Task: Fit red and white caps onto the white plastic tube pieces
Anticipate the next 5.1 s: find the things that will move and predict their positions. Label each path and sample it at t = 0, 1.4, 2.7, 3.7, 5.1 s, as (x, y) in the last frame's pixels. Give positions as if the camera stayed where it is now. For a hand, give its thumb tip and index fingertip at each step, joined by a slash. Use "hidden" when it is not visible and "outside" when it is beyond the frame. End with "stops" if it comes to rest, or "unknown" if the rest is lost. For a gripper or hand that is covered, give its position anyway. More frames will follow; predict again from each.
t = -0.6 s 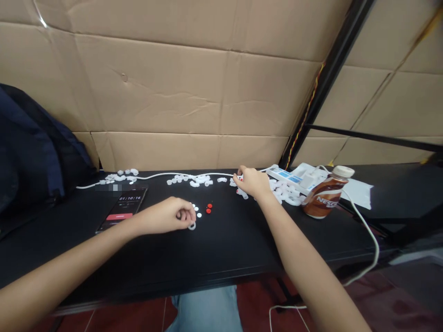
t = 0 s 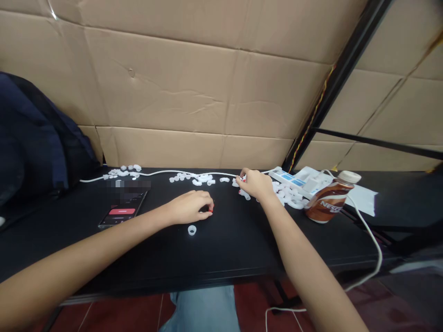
red disc cap: (210, 211) (194, 229) (193, 227) (193, 226) hidden
left hand: (210, 213)/(211, 213) (193, 230)/(195, 234) (191, 232)/(195, 234) (191, 230)/(195, 231) (193, 227)/(196, 230)
right hand: (238, 177)/(242, 177) (234, 179)/(238, 180) (232, 181)/(235, 183) stops

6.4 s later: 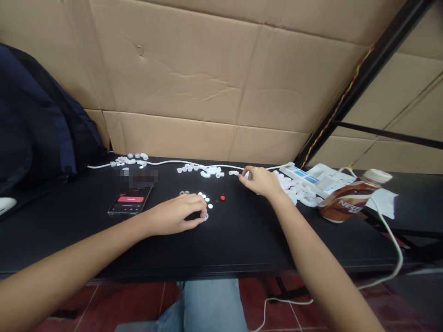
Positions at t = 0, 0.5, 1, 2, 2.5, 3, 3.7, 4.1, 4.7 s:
white plastic ring cap: (205, 218) (204, 217) (203, 217) (204, 218) (203, 217) (203, 213) (197, 195) (197, 194) (198, 197)
white plastic tube piece: (233, 172) (233, 172) (233, 172) (233, 172) (234, 176) (225, 178) (205, 193) (203, 193) (203, 199)
left hand: (202, 219)/(205, 221) (199, 214)/(203, 216) (186, 195)/(189, 195) (202, 219)/(208, 221) (201, 220)/(207, 223) (202, 216)/(209, 212) (200, 201)/(201, 193) (199, 199)/(201, 192) (200, 199)/(205, 197)
right hand: (241, 175)/(244, 178) (241, 176)/(244, 178) (240, 177)/(243, 178) (240, 176)/(241, 176) (236, 179)/(234, 176) (225, 182)/(220, 176) (205, 200)/(205, 192) (204, 201)/(205, 195) (204, 202)/(208, 197)

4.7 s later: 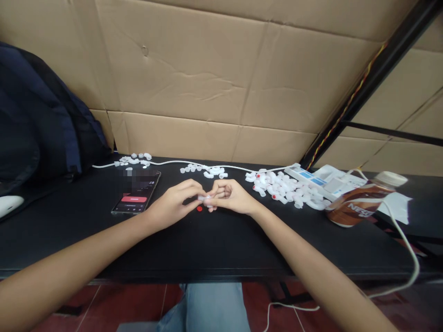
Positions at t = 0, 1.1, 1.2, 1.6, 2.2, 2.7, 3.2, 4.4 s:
white plastic ring cap: (201, 198) (204, 193) (203, 193) (203, 194) (203, 196) (219, 185) hidden hidden
white plastic tube piece: (207, 200) (209, 195) (208, 195) (208, 195) (210, 201) (222, 187) hidden hidden
left hand: (203, 201)/(208, 198) (203, 196)/(202, 196) (202, 196)/(202, 196) (203, 198)/(203, 196) (204, 202)/(203, 200) (202, 202)/(201, 193) (194, 193)/(189, 192) (203, 214)/(212, 216)
right hand: (208, 204)/(212, 199) (210, 201)/(214, 194) (210, 201)/(214, 194) (210, 201)/(213, 195) (210, 198)/(211, 198) (219, 187)/(224, 185) (265, 172)/(268, 170) (262, 166)/(264, 172)

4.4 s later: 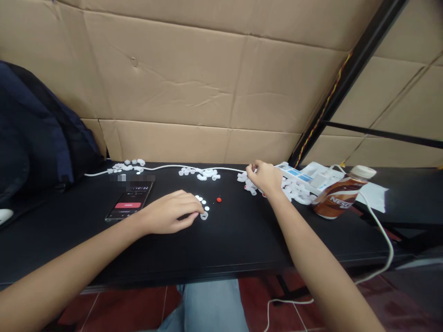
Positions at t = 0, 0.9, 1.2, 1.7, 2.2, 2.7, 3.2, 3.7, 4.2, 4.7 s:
white plastic ring cap: (204, 216) (204, 216) (204, 216) (204, 216) (202, 216) (201, 204) (204, 222) stops
red disc cap: hidden (202, 214) (204, 214) (204, 216) (203, 216) (201, 218) (201, 219) (200, 220) (196, 222) (204, 223)
left hand: (196, 215)/(205, 216) (200, 217)/(204, 217) (202, 216)/(206, 217) (192, 212)/(193, 215) (202, 220)/(207, 215) (198, 213)/(210, 213) (203, 229)/(212, 221) (201, 221)/(202, 221) (195, 223)/(197, 222) (200, 222)/(206, 228)

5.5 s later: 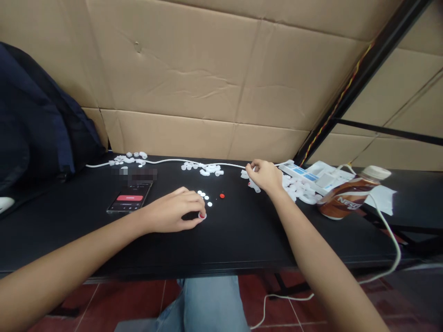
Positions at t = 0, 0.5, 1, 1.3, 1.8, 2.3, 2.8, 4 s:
clear ring washer: hidden (186, 194) (186, 202) (186, 207) (189, 220) (189, 220) hidden hidden
white disc cap: hidden (200, 198) (200, 198) (200, 198) (200, 198) (201, 204) (202, 212) (202, 213)
left hand: (201, 219)/(205, 221) (181, 204)/(178, 205) (179, 205)/(181, 208) (182, 210)/(187, 212) (191, 201)/(201, 202) (192, 202)/(192, 204) (200, 216)/(206, 218) (199, 215)/(203, 215)

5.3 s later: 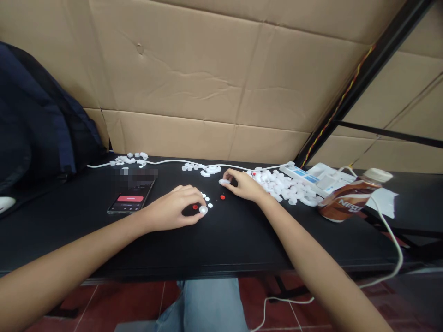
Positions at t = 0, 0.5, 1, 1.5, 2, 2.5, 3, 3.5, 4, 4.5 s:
white plastic ring cap: (203, 210) (198, 197) (196, 196) (198, 196) (199, 198) (202, 195) (200, 192) (199, 193) (200, 195) (201, 198)
white plastic tube piece: (224, 182) (205, 193) (204, 196) (204, 198) (206, 202) (206, 200) (205, 194) (205, 195) (206, 199) (208, 204)
left hand: (201, 214)/(207, 211) (198, 202)/(201, 197) (197, 201)/(200, 196) (198, 201)/(200, 196) (200, 203)/(201, 198) (199, 200)/(203, 199) (198, 194)/(198, 194) (199, 198)/(198, 194) (200, 200)/(199, 199) (201, 204)/(199, 201)
right hand: (223, 182)/(223, 180) (205, 198)/(200, 192) (204, 201)/(201, 194) (205, 202)/(206, 197) (206, 201)/(207, 197) (205, 196)/(207, 194) (206, 196)/(209, 192) (206, 197)/(207, 193) (205, 198)/(207, 195) (206, 198)/(208, 197)

